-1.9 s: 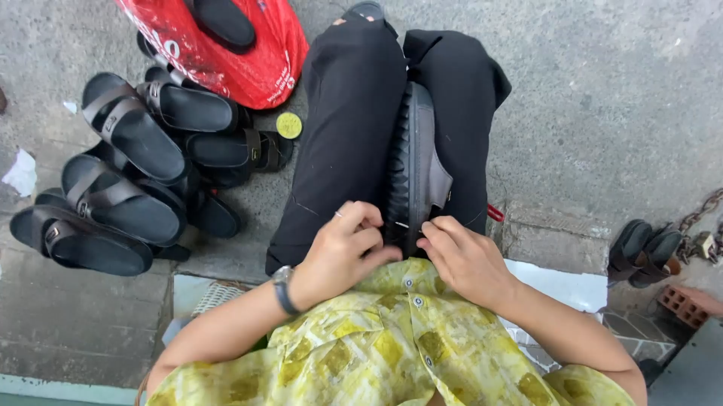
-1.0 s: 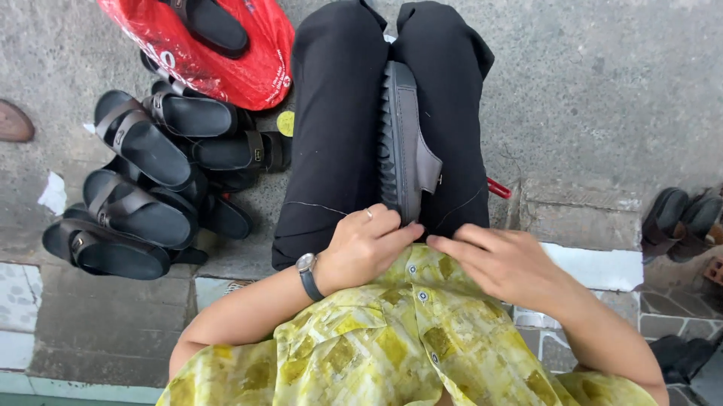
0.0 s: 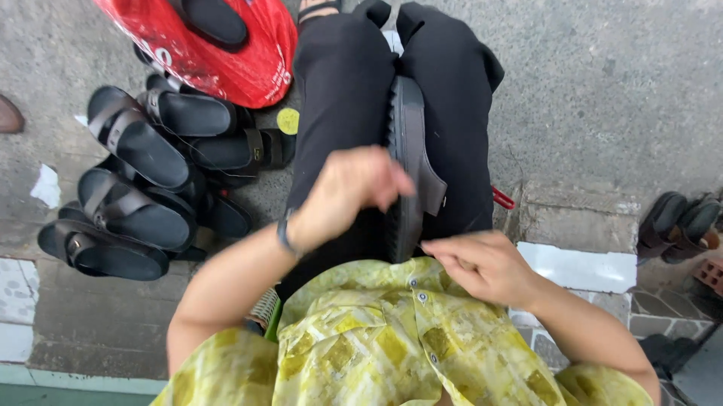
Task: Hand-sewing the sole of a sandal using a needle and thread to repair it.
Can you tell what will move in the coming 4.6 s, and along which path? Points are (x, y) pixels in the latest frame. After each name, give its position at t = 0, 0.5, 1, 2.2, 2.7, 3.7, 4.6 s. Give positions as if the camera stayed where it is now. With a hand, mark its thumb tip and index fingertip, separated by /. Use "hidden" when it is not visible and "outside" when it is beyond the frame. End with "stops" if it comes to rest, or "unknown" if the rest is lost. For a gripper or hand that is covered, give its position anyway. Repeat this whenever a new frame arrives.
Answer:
wooden-handled sewing awl: (565, 199) (452, 227) (417, 226) hidden (465, 258) (449, 228) (492, 235)
thin sewing thread: (330, 188) (345, 158) (312, 155) (317, 213) (312, 212) (310, 168) (316, 208)
left hand: (385, 165)/(407, 193) (397, 232)/(394, 188) (406, 238)/(391, 202) (412, 244)/(398, 259) (386, 231)/(401, 244) (401, 230)/(395, 192) (428, 228)/(437, 211)
right hand: (444, 256)/(427, 246) (450, 234)/(415, 217) (420, 231)/(410, 217) (460, 265)/(452, 260) (447, 263)/(446, 213) (450, 231)/(419, 211) (492, 243)/(461, 228)

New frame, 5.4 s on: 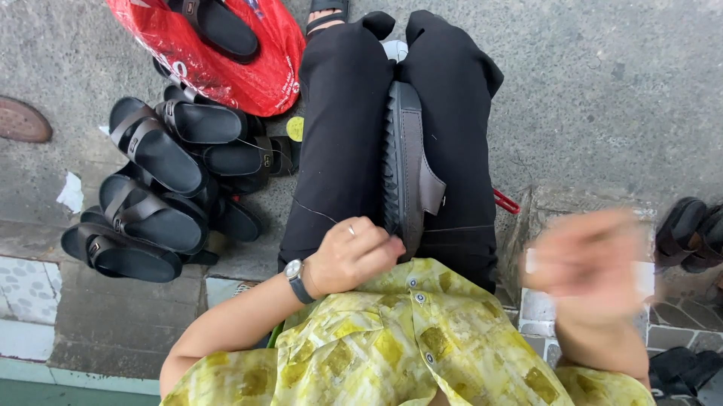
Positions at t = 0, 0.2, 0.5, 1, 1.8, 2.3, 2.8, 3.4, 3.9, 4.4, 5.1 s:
wooden-handled sewing awl: (477, 237) (474, 235) (463, 263) (450, 230) (420, 227) (479, 258) hidden hidden (449, 231) stops
thin sewing thread: (319, 213) (309, 217) (312, 203) (318, 175) (294, 207) (312, 212) (321, 211) (378, 196) (302, 174) stops
left hand: (400, 246)/(400, 246) (389, 245)/(374, 234) (384, 181)/(400, 214) (390, 229)/(389, 182) (381, 244)/(395, 240) (400, 244)/(421, 231) (412, 268)/(405, 252) (353, 103)/(384, 148) (401, 247)/(388, 177) stops
right hand: (609, 241)/(582, 246) (452, 262)/(482, 240) (448, 251)/(428, 241) (448, 233)/(415, 217) (422, 236)/(418, 217) (479, 263)/(445, 244) (657, 192)/(670, 180) (437, 242)/(418, 235) (451, 239)/(417, 220) stops

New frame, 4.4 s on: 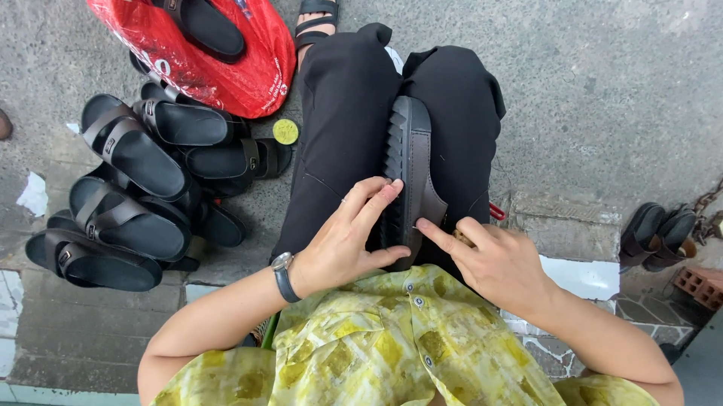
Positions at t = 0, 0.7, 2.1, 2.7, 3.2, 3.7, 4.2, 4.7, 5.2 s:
wooden-handled sewing awl: (456, 236) (457, 237) (446, 242) (473, 262) (460, 239) (458, 234) (453, 230) (448, 226) (421, 227)
thin sewing thread: (316, 179) (316, 179) (317, 216) (304, 215) (364, 191) (320, 176) (320, 176) (311, 209) (310, 209)
left hand: (406, 250)/(401, 181) (410, 255)/(401, 184) (410, 268)/(416, 261) (393, 239)/(406, 249) (325, 117)/(321, 108) (406, 248)/(404, 187) (411, 244)/(396, 193) (398, 226)/(398, 213) (407, 244)/(392, 215)
right hand: (461, 243)/(419, 221) (460, 246)/(421, 224) (456, 252)/(449, 237) (456, 267)/(451, 215) (458, 245)/(428, 222) (459, 239)/(423, 222) (427, 232)/(424, 215) (452, 237)/(426, 217) (426, 235)/(418, 217)

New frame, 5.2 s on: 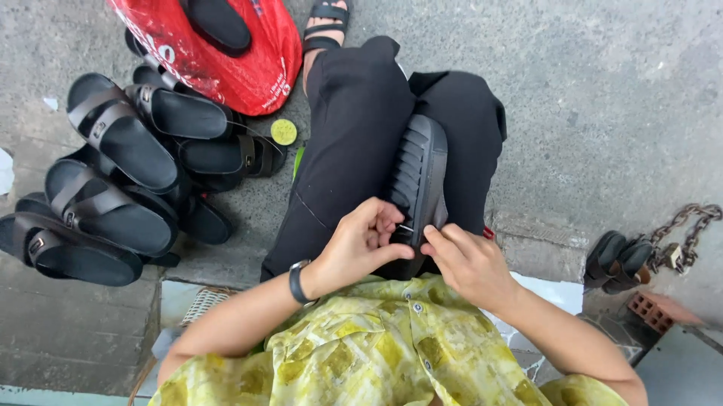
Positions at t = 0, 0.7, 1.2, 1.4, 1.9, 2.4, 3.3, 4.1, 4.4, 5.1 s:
wooden-handled sewing awl: (427, 236) (472, 269) hidden hidden hidden (446, 244) (468, 266) (449, 224) (449, 227) (430, 226)
thin sewing thread: (312, 211) (330, 214) (337, 212) (323, 208) (335, 212) (331, 205) hidden (333, 173) (333, 173) (316, 204)
left hand: (412, 251)/(398, 222) (439, 246)/(444, 245) (413, 260)/(408, 259) (403, 249)/(396, 250) (411, 254)/(411, 251) (420, 246)/(409, 248) (390, 194)/(418, 207) (409, 233)/(414, 153) (411, 240)/(414, 159) (397, 244)/(387, 246)
right hand: (431, 243)/(426, 225) (482, 272)/(461, 258) (535, 285)/(543, 283) (498, 260)/(490, 247) (582, 248)/(540, 268) (448, 249)/(444, 242) (452, 258)/(443, 232) (451, 235)/(426, 210) (451, 239)/(425, 211) (437, 235)/(431, 216)

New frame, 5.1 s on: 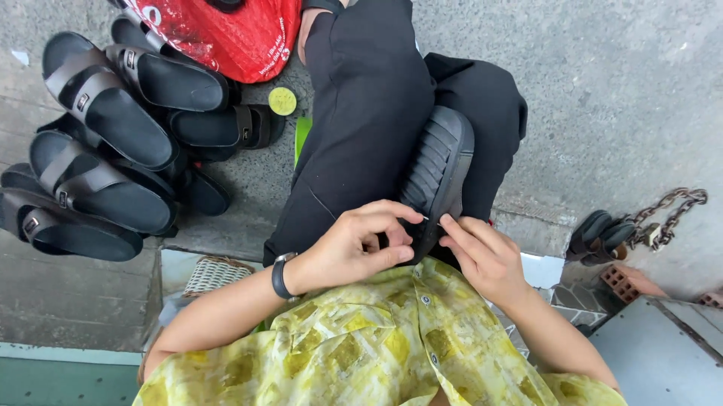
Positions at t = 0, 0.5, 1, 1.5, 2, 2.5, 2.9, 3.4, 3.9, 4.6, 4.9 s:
gray-strapped sandal with ridged black sole: (437, 183) (434, 179) (425, 180) (427, 169) (434, 171) (429, 179) stops
wooden-handled sewing awl: (442, 226) (433, 221) (438, 227) (481, 253) (470, 230) (473, 221) (465, 227) (456, 234) (461, 219) (440, 214) (437, 218)
thin sewing thread: (322, 203) (315, 202) (303, 208) (327, 201) (333, 198) (313, 198) (317, 201) (396, 162) (333, 148) stops
left hand: (410, 253)/(399, 253) (420, 241)/(421, 180) (396, 218)/(395, 201) (423, 231)/(441, 218) (423, 244)/(421, 241) (407, 236)/(388, 214) (404, 212)/(416, 218) (412, 49)/(407, 104) (418, 231)/(432, 152) (419, 235)/(435, 159) (422, 239)/(435, 168)
right hand: (447, 236)/(444, 217) (432, 229)/(436, 208) (428, 232)/(439, 212) (475, 262)/(452, 239) (473, 239)/(477, 229) (445, 221)/(448, 208) (496, 236)/(523, 241) (445, 240)/(445, 220) (460, 226)/(439, 204) (446, 220)/(431, 202) (435, 231)/(436, 208)

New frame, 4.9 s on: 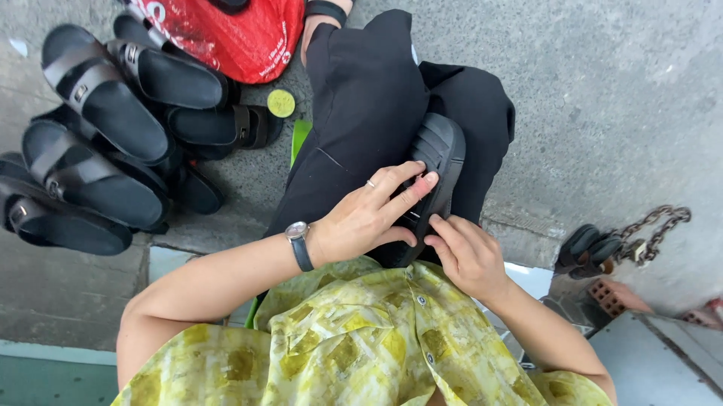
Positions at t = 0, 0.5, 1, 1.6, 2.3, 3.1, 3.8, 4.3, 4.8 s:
wooden-handled sewing awl: (434, 223) (436, 223) (450, 239) (456, 236) (463, 231) (460, 226) (434, 217) (517, 242) (450, 231)
thin sewing thread: (330, 157) (310, 194) (319, 195) (317, 195) (387, 187) (339, 161) (324, 180) (323, 195) (328, 196)
left hand: (419, 243)/(434, 172) (405, 218)/(409, 210) (424, 236)/(423, 238) (413, 240)/(385, 210) (358, 106)/(381, 77) (411, 238)/(428, 166) (412, 250)/(382, 246) (425, 239)/(436, 195) (430, 234)/(425, 235)
right hand: (431, 236)/(433, 213) (436, 232)/(436, 216) (457, 247)/(449, 231) (504, 241)/(508, 206) (455, 236)/(439, 216) (460, 234)/(433, 210) (431, 226)/(436, 204) (510, 247)/(485, 217) (455, 234)/(451, 223)

